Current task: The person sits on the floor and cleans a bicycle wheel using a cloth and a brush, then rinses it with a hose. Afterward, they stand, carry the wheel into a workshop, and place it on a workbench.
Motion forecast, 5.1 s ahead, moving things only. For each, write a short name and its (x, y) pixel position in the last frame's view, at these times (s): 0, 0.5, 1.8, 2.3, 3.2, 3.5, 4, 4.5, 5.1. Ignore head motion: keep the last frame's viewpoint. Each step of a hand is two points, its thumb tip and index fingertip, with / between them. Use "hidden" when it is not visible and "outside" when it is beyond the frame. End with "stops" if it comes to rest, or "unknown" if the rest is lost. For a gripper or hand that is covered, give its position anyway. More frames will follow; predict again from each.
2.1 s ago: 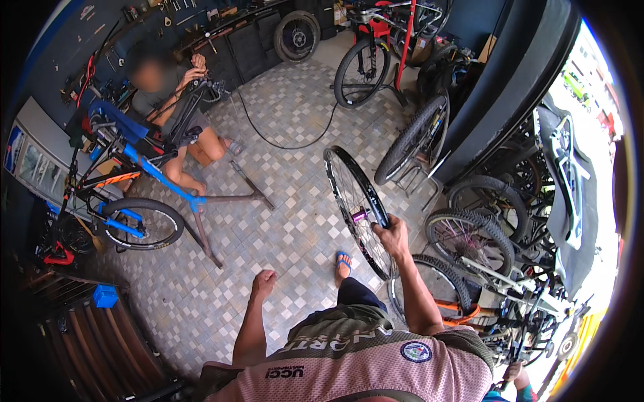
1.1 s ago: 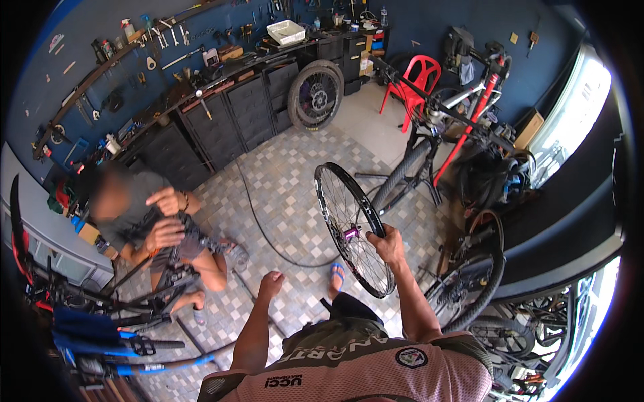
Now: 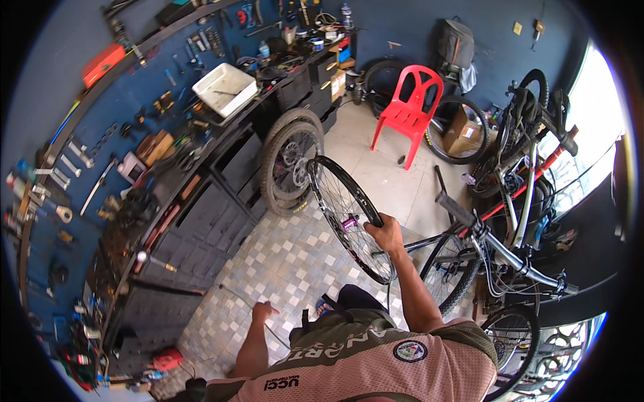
black bicycle wheel with purple hub: (350, 221) (364, 179) (365, 77) (353, 96) (342, 103) (337, 103) stops
left hand: (271, 301)/(274, 311) (285, 244)/(281, 248) (372, 60)/(364, 62) (356, 89)/(352, 87) (339, 101)/(334, 101) (336, 99)/(329, 103) (336, 103)/(323, 111) (368, 136)/(362, 137) (393, 147)/(397, 154)
right hand: (366, 227)/(375, 228) (369, 168)/(377, 173) (354, 70)/(362, 69) (382, 86)/(386, 87) (406, 82)/(406, 82) (412, 91)/(410, 89) (421, 96)/(418, 93) (394, 96)/(396, 98) (387, 98)/(391, 101)

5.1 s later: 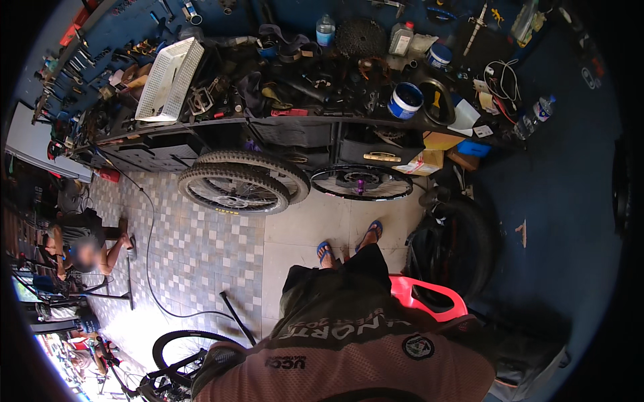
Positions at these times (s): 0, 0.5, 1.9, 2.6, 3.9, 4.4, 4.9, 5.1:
orange and black corded heat gun: hidden hidden hidden outside hidden (272, 105) (272, 136) (249, 132)
left hand: (284, 301)/(283, 306) (280, 313)/(277, 312) (272, 142)/(249, 125) (310, 200)/(291, 196) (335, 98)/(302, 69) (286, 121)/(280, 109) (269, 157)/(270, 153) (247, 155)/(251, 152)
right hand: (386, 265)/(395, 267) (377, 254)/(386, 254) unknown

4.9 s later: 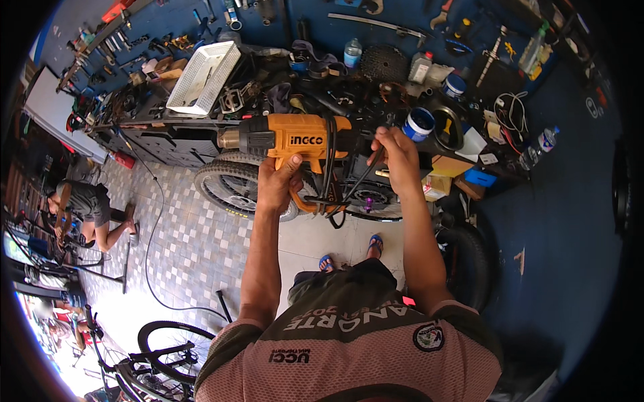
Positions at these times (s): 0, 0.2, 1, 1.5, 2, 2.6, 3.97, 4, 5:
orange and black corded heat gun: (300, 139) (279, 132) (243, 133) (247, 149) (235, 205) (228, 251) (294, 238) (294, 236) (304, 238)
left hand: (297, 154)/(297, 152) (278, 149)/(281, 148) (249, 149)/(251, 149) (255, 165)/(251, 165) (219, 210)/(225, 215) (227, 253)/(224, 246) (314, 211)/(309, 212) (315, 210)/(310, 211) (326, 229)/(321, 232)
right hand: (380, 129)/(378, 142) (390, 138)/(387, 138) (303, 209)/(294, 205) (436, 210)/(413, 214) (524, 234)/(525, 227) (547, 248)/(536, 241) (460, 223)/(460, 222) stops

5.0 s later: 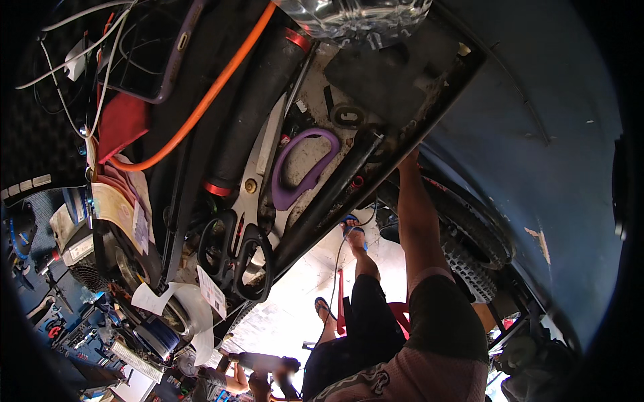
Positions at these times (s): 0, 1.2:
orange and black corded heat gun: (265, 364) (250, 358)
right hand: (402, 133)/(400, 130) (294, 367)/(282, 348)

